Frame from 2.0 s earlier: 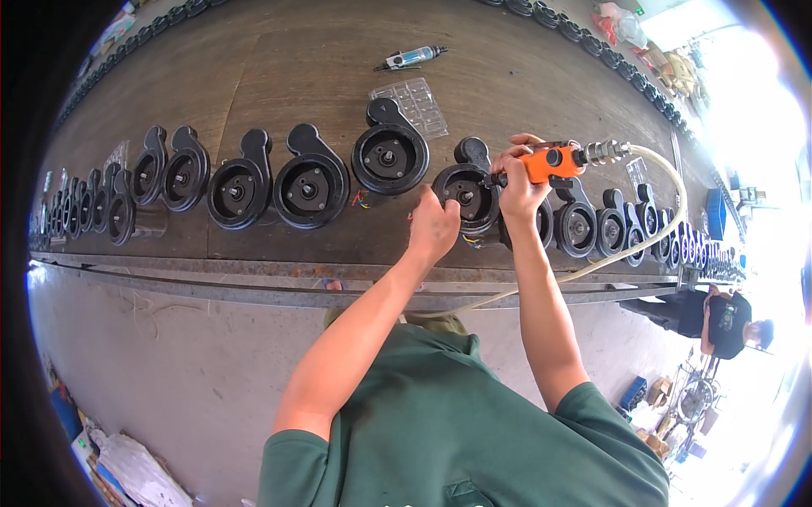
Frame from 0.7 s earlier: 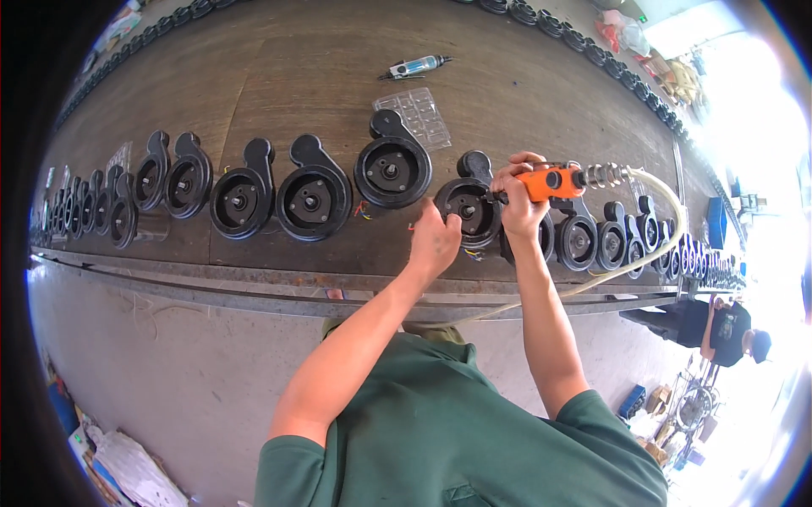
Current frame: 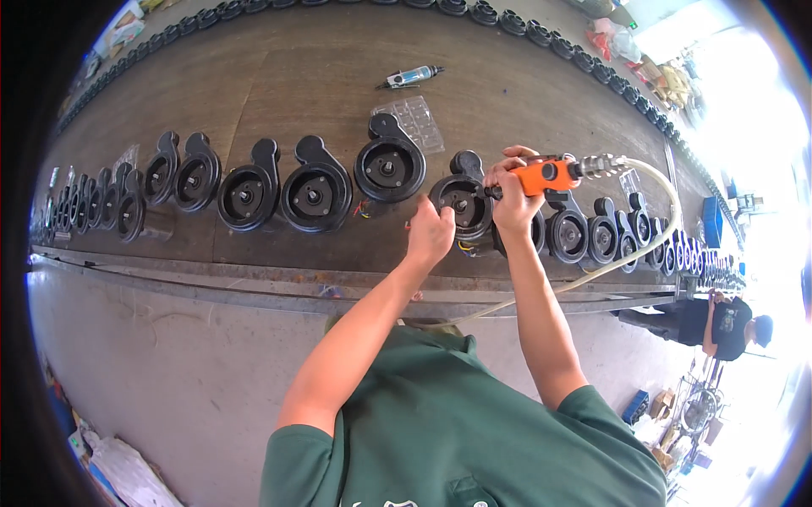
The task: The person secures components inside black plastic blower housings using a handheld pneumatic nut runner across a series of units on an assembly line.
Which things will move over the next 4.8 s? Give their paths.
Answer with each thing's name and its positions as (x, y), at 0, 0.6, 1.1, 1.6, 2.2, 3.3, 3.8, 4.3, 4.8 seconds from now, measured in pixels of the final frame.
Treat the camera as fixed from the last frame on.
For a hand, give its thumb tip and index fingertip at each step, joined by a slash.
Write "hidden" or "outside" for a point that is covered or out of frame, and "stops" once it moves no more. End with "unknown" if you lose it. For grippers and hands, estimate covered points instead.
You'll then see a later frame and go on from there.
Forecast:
orange pneumatic nut runner: (543, 176) (537, 200) (523, 211) (549, 222) (645, 290) (605, 231) (575, 218) (581, 198) (567, 191)
left hand: (444, 208)/(433, 205) (445, 208)/(432, 203) (445, 210)/(431, 204) (437, 210)/(437, 200) (473, 240)/(463, 228) (496, 244)/(504, 209) (487, 239)/(491, 217) stops
right hand: (500, 170)/(506, 154) (499, 196)/(503, 180) (479, 212)/(486, 196) (494, 206)/(499, 197) (620, 265)/(624, 254) (579, 215)/(583, 205) (547, 206)/(551, 199) (550, 187)/(556, 180) (539, 188)/(542, 180)

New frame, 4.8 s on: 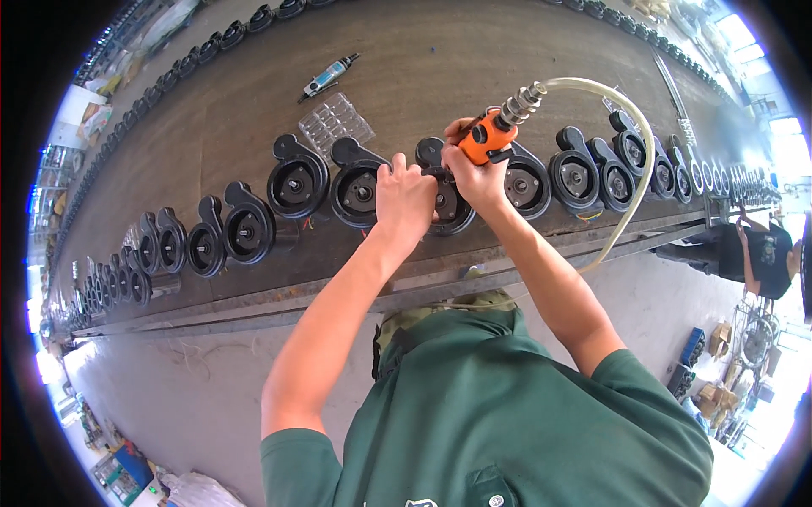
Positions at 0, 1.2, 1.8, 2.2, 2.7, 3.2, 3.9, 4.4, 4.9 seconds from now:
orange pneumatic nut runner: (486, 137) (498, 138) (515, 168) (512, 170) (509, 176) (516, 170) (507, 177) (502, 184) (503, 137)
left hand: (428, 213)/(422, 197) (428, 210)/(422, 195) (427, 206)/(424, 193) (426, 200)/(424, 191) (431, 208)/(426, 191) (430, 208)/(426, 189) (427, 200)/(426, 191) (435, 205)/(433, 188) (438, 223)/(417, 220)
right hand: (447, 146)/(449, 136) (456, 145)/(460, 132) (471, 177)/(473, 160) (470, 180)/(470, 163) (461, 185)/(466, 167) (471, 179)/(472, 162) (461, 188)/(464, 173) (456, 195)/(456, 179) (458, 150)/(461, 133)

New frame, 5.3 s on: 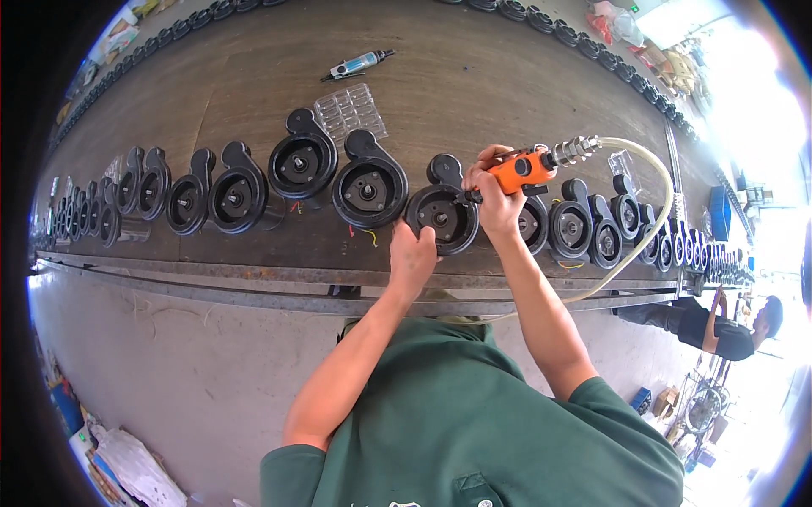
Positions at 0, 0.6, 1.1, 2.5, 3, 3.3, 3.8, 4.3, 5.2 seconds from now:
orange pneumatic nut runner: (520, 171) (501, 161) (498, 161) (460, 172) (519, 204) (516, 211) (504, 235) (616, 265) (605, 230)
left hand: (427, 228)/(419, 212) (428, 223)/(418, 208) (428, 224)/(413, 206) (427, 222)/(411, 205) (428, 221)/(418, 207) (429, 222)/(419, 208) (432, 229)/(421, 210) (435, 239)/(416, 213) (500, 240)/(504, 204)
right hand: (477, 173)/(482, 157) (461, 170)/(466, 158) (454, 170)/(459, 153) (421, 184)/(424, 176) (477, 205)/(480, 185) (472, 211)/(477, 190) (456, 229)/(461, 218) (575, 245)/(588, 227) (574, 221)/(580, 205)

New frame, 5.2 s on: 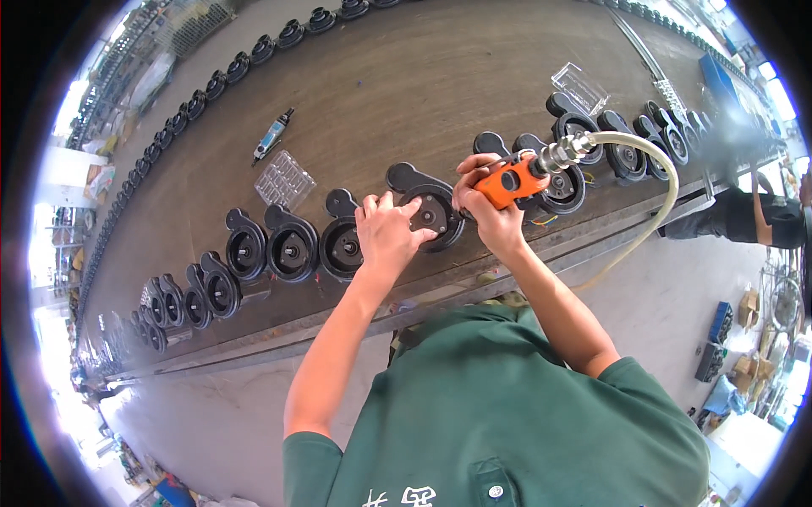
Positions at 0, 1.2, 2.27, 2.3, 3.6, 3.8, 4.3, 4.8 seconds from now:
orange pneumatic nut runner: (510, 181) (455, 149) (496, 171) (500, 175) (477, 190) (492, 184) (497, 164) (486, 166)
right hand: (461, 192)/(462, 171) (419, 172)/(419, 161) (457, 188)/(455, 169) (459, 189)/(457, 170) (438, 208)/(436, 194) (446, 197)/(444, 177) (452, 175)/(454, 155) (444, 179)/(446, 160)

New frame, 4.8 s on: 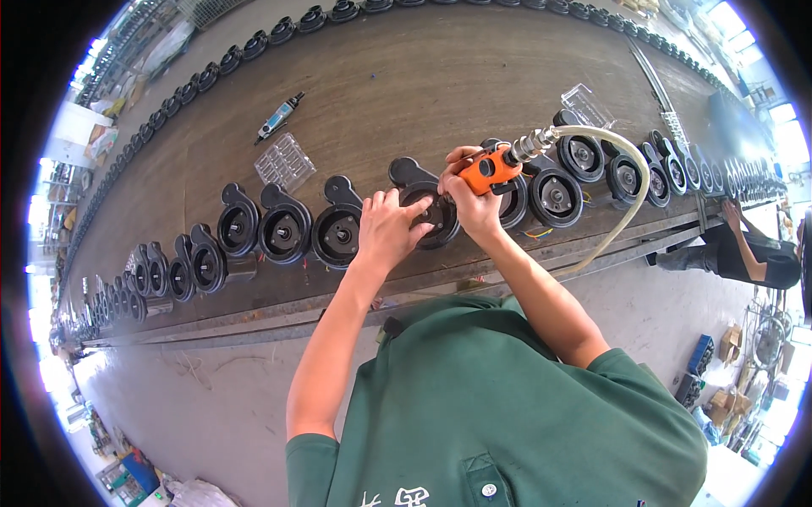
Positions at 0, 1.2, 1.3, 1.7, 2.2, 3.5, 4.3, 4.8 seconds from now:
orange pneumatic nut runner: (488, 170) (496, 174) (496, 173) (502, 177) (519, 184) (545, 195) (491, 173) (467, 153)
small metal screw: hidden hidden hidden hidden hidden (427, 217) (428, 193) hidden
left hand: (426, 227)/(429, 200) (431, 223)/(427, 198) (430, 223)/(426, 198) (431, 220)/(423, 200) (432, 210)/(427, 205) (410, 211)/(422, 218) (414, 203)/(418, 191) (417, 201)/(394, 191)
right hand: (446, 177)/(451, 159) (453, 173)/(462, 155) (453, 171)/(461, 153) (459, 176)/(467, 158) (478, 179)/(484, 161) (498, 188)/(499, 160) (449, 170)/(453, 152) (425, 167)/(428, 151)

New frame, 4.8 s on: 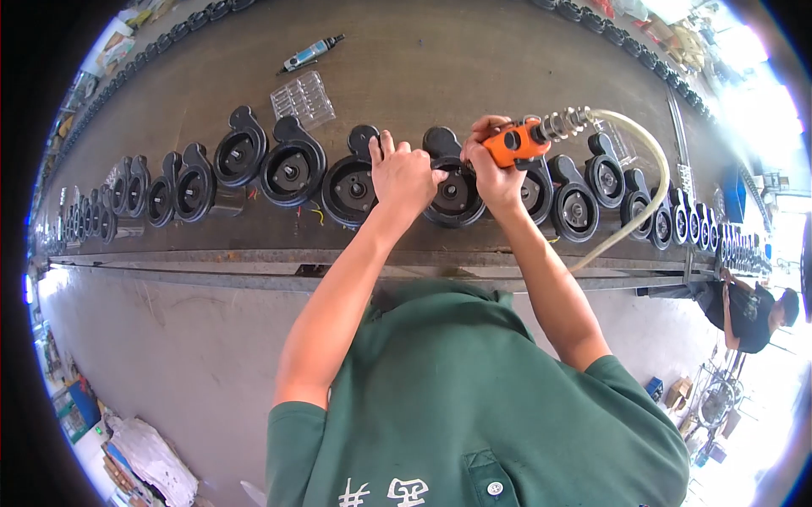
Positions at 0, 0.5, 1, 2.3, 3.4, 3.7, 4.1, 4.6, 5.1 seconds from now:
orange pneumatic nut runner: (515, 143) (502, 131) (519, 143) (461, 155) (507, 147) (506, 131) (496, 131) (524, 163) (523, 183)
left hand: (440, 175)/(418, 159) (440, 173)/(424, 163) (434, 211)/(415, 203) (441, 195)/(439, 193) stops
right hand: (468, 144)/(476, 129) (462, 136)/(467, 124) (467, 144)/(472, 126) (423, 169)/(425, 160) (468, 147)/(469, 130) (467, 139)/(469, 124) (457, 147)/(458, 132) (477, 166)/(481, 144) (479, 184)/(481, 166)

